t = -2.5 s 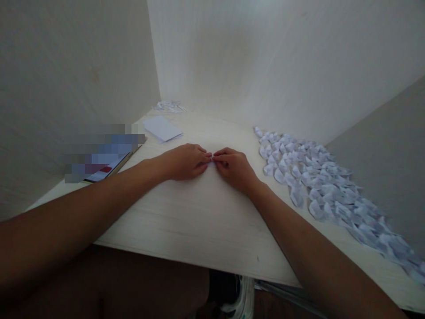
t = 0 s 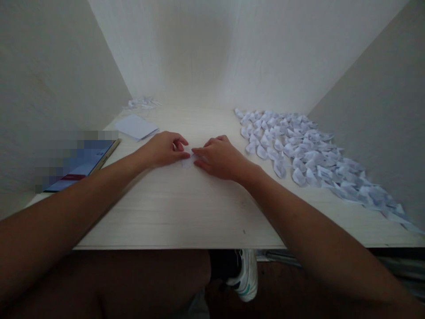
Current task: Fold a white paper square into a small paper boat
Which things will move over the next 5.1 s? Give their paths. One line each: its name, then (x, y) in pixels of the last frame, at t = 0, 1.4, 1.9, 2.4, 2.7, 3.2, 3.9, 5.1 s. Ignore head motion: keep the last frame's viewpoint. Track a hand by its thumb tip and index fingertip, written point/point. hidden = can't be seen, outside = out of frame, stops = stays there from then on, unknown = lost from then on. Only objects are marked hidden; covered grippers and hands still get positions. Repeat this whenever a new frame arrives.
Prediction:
small folded white paper: (189, 157) (195, 136) (197, 132) (197, 131) (198, 131) (198, 134) (200, 136) (196, 137)
left hand: (189, 155)/(187, 150) (201, 146)/(193, 129) (202, 144)/(194, 123) (202, 143)/(194, 114) (203, 142)/(197, 121) (205, 146)/(193, 129) (206, 149)/(195, 131) (199, 141)/(193, 126)
right hand: (196, 160)/(193, 154) (201, 139)/(196, 129) (198, 135)/(199, 126) (196, 135)/(199, 126) (197, 135)/(199, 125) (196, 138)/(196, 124) (196, 140)/(191, 126) (199, 145)/(192, 134)

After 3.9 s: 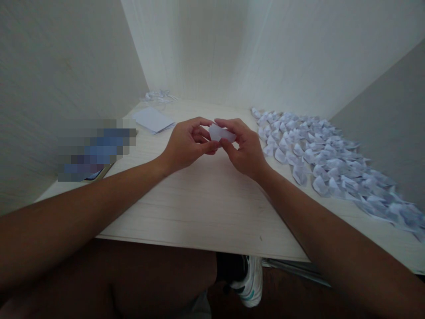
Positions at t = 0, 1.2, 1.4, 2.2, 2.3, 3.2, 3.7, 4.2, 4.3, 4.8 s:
small folded white paper: (220, 134) (214, 134) (216, 137) (216, 135) (217, 135) (217, 137) (219, 139) (218, 142) (219, 142) (214, 137)
left hand: (226, 148)/(214, 128) (218, 139)/(213, 122) (223, 141)/(214, 132) (219, 140)/(213, 137) (221, 140)/(212, 136) (222, 139)/(213, 137) (218, 137)/(211, 133) (216, 134)/(207, 137) (215, 138)/(208, 139) (211, 137)/(206, 131)
right hand: (216, 137)/(211, 123) (217, 143)/(211, 131) (218, 140)/(212, 136) (211, 139)/(216, 143) (212, 140)/(216, 142) (214, 136)/(218, 140) (214, 138)/(220, 142) (216, 141)/(220, 144) (215, 142)/(219, 145) (217, 136)/(223, 136)

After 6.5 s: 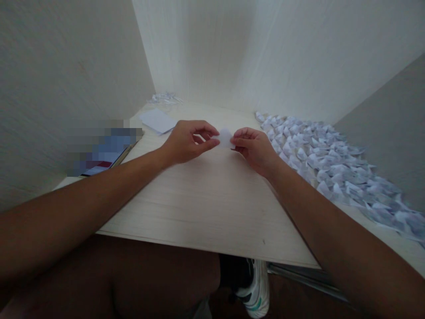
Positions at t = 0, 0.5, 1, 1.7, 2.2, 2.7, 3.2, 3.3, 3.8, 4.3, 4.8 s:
small folded white paper: (225, 138) (225, 133) (222, 131) (223, 129) (225, 126) (225, 127) (223, 125) (225, 124) (223, 126) (223, 121) (222, 125)
left hand: (220, 143)/(217, 138) (221, 136)/(216, 133) (220, 134)/(215, 132) (224, 131)/(216, 132) (224, 129)/(213, 129) (224, 127)/(210, 126) (219, 122)/(206, 122) (221, 125)/(209, 124) (226, 131)/(211, 123) (217, 122)/(200, 117) (220, 124)/(210, 127)
right hand: (229, 140)/(235, 137) (237, 136)/(235, 132) (226, 132)/(227, 132) (225, 132)/(228, 132) (228, 128)/(234, 133) (227, 125)/(239, 131) (228, 125)/(242, 130) (228, 125)/(239, 131) (221, 129)/(236, 126) (232, 125)/(239, 117) (227, 125)/(233, 131)

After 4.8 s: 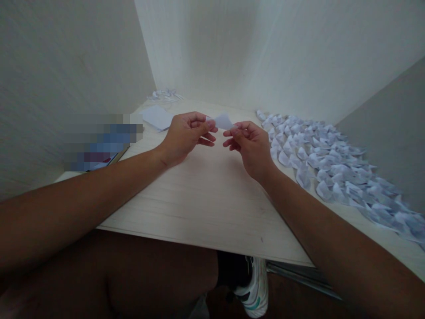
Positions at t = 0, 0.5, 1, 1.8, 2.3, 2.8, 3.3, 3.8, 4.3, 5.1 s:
small folded white paper: (222, 122) (226, 118) (218, 137) (217, 142) (217, 143) (218, 143) (218, 147) (216, 151) (220, 143) (227, 135)
left hand: (220, 121)/(210, 124) (214, 111)/(214, 117) (212, 130)/(210, 125) (213, 139)/(215, 137) (213, 138)/(216, 139) (211, 140)/(215, 139) (211, 147)/(210, 145) (211, 149)/(209, 152) (222, 135)/(214, 141) (227, 128)/(226, 135)
right hand: (227, 122)/(233, 129) (236, 119)/(239, 123) (223, 136)/(229, 134) (220, 143)/(218, 139) (224, 141)/(218, 140) (226, 141)/(220, 141) (224, 141)/(220, 142) (219, 151)/(218, 148) (224, 144)/(228, 146) (227, 126)/(227, 132)

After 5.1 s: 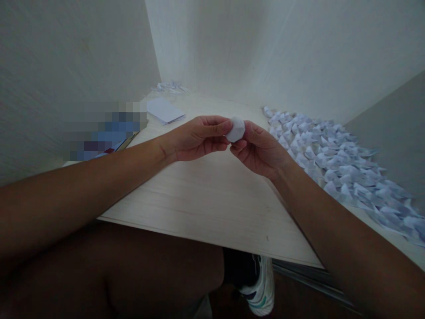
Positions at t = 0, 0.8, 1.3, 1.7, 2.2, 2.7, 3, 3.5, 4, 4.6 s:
small folded white paper: (235, 129) (239, 129) (241, 130) (233, 142) (236, 142) (236, 128) (230, 129) (226, 134) (226, 136) (228, 132)
left hand: (236, 123)/(234, 129) (239, 115)/(252, 114) (238, 120)/(250, 108) (235, 135)/(232, 141) (239, 137)/(235, 135) (243, 121)/(231, 123) (237, 126)/(231, 124) (230, 127)/(228, 130) (230, 133)/(225, 127) (222, 140)/(229, 125)
right hand: (236, 120)/(235, 127) (235, 120)/(237, 130) (237, 125)/(240, 128) (237, 137)/(236, 143) (238, 133)/(231, 142) (247, 115)/(233, 121) (226, 127)/(225, 128) (221, 135)/(229, 132) (224, 132)/(226, 137) (229, 128)/(230, 134)

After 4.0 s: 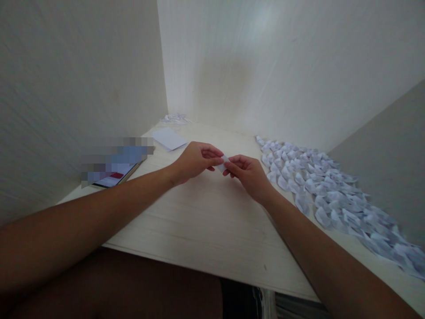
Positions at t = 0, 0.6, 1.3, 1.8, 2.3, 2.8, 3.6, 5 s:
left hand: (226, 162)/(222, 156) (220, 168)/(226, 155) (223, 160)/(225, 162) (225, 165)/(226, 162) (223, 158)/(227, 155) (230, 152)/(223, 151) (232, 162)/(224, 155) (227, 171)/(226, 168)

